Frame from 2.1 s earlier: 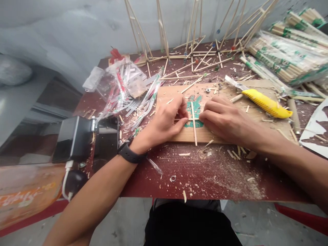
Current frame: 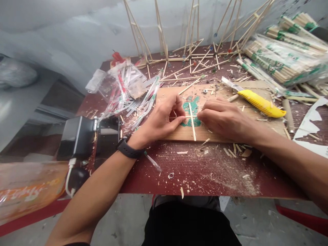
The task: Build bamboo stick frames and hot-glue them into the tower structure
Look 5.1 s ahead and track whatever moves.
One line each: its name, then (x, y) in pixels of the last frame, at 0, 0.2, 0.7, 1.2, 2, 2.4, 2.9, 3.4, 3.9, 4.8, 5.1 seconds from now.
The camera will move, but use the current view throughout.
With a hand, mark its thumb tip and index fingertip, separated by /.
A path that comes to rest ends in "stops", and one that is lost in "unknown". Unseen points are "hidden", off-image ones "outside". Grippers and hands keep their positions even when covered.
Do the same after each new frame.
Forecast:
right hand: (202, 116)/(203, 124) (202, 116)/(202, 124) (200, 116)/(203, 123) (194, 118)/(193, 122) (197, 114)/(196, 118) (209, 105)/(201, 106) (214, 102)/(213, 95) (210, 100)/(208, 104) (209, 104)/(206, 107) (209, 104)/(210, 106) (206, 108)/(209, 108)

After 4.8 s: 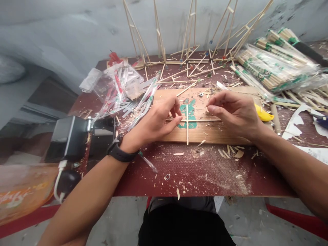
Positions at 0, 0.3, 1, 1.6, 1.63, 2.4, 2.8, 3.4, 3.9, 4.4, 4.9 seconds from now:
left hand: (179, 116)/(179, 114) (179, 117)/(179, 114) (178, 116)/(178, 114) (178, 114)/(177, 113) (178, 114)/(177, 113) (172, 107)/(171, 104) (170, 106)/(172, 103) (158, 96)/(158, 91) (158, 107)/(164, 98) (153, 105)/(160, 98) (176, 119)/(180, 115)
right hand: (205, 107)/(205, 109) (202, 110)/(205, 110) (200, 113)/(214, 109) (216, 95)/(221, 105) (217, 95)/(221, 105) (208, 103)/(209, 104) (208, 104)/(210, 106) (212, 100)/(219, 107) (226, 86)/(232, 100) (222, 87)/(222, 96) (200, 118)/(198, 117)

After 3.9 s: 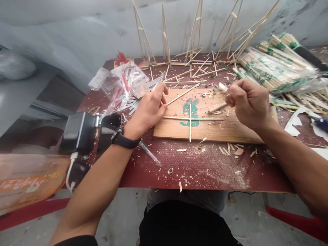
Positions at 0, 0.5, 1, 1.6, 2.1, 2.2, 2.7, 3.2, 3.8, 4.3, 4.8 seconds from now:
bamboo stick cross: (190, 119) (190, 119) (191, 119) (193, 114) (194, 115) (194, 116) (193, 116) (193, 116) (192, 114) (192, 109) (192, 105)
left hand: (163, 106)/(169, 97) (159, 104)/(165, 97) (180, 117)/(184, 114) (185, 115)/(186, 110) (186, 116)/(184, 112) (186, 117)/(184, 112) (187, 117)/(184, 112) (186, 117)/(184, 112) (181, 114)/(181, 108) (180, 110)/(178, 103) (180, 105)/(177, 98)
right hand: (228, 87)/(233, 100) (224, 88)/(224, 97) (203, 116)/(200, 116) (203, 114)/(202, 118) (202, 116)/(201, 122) (203, 116)/(202, 122) (203, 116)/(201, 123) (203, 116)/(200, 123) (204, 115)/(200, 115) (207, 110)/(205, 113) (208, 110)/(206, 114)

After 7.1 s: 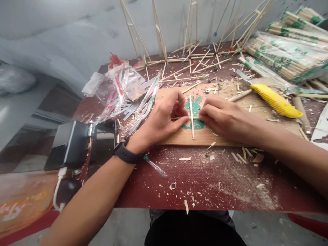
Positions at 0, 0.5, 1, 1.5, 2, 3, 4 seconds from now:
single bamboo stick: (186, 91) (186, 91) (186, 91) (186, 91) (179, 93) (195, 86) (178, 86)
left hand: (188, 118)/(183, 110) (191, 119)/(183, 110) (190, 119)/(184, 110) (165, 103)/(163, 94) (157, 104)/(163, 94) (163, 88)/(147, 73) (154, 65)/(131, 55)
right hand: (199, 117)/(202, 123) (199, 118)/(203, 124) (198, 118)/(202, 124) (224, 90)/(223, 99) (227, 88)/(222, 87) (232, 85)/(226, 90) (212, 107)/(229, 116)

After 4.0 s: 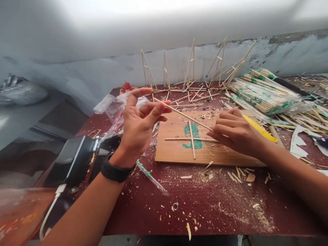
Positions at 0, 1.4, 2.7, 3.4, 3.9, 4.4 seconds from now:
single bamboo stick: (183, 115) (175, 110) (177, 105) (179, 106) (183, 107) (179, 106)
yellow utility knife: (256, 127) (256, 127) (252, 125) (253, 126) (249, 127) (244, 127)
left hand: (170, 103)/(153, 94) (167, 123)/(171, 111) (162, 120)/(168, 109) (173, 120)/(175, 132) (177, 122)/(177, 132) (168, 122)/(173, 124)
right hand: (208, 131)/(222, 139) (212, 127)/(216, 134) (240, 112)/(240, 113) (235, 114)/(234, 110) (230, 113)/(232, 114) (208, 140)/(208, 145)

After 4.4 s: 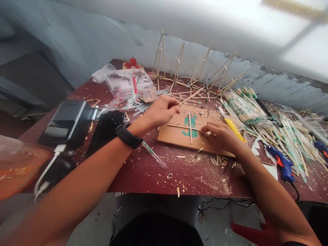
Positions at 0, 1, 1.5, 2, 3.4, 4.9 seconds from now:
bamboo stick cross: (190, 128) (183, 111) stops
single bamboo stick: (190, 98) (193, 114) (200, 139) (202, 139) (199, 138) hidden
short thick wooden dowel tool: hidden (238, 109) (236, 119) (232, 124) (232, 127) hidden
left hand: (176, 109)/(180, 112) (182, 118)/(191, 111) (188, 133)/(196, 131) (187, 134)/(197, 131) (187, 134)/(197, 129) (239, 112)/(242, 122)
right hand: (203, 131)/(202, 136) (243, 91)/(228, 113) (250, 101)/(231, 127) (238, 114)/(230, 130) (240, 118)/(230, 132) unknown

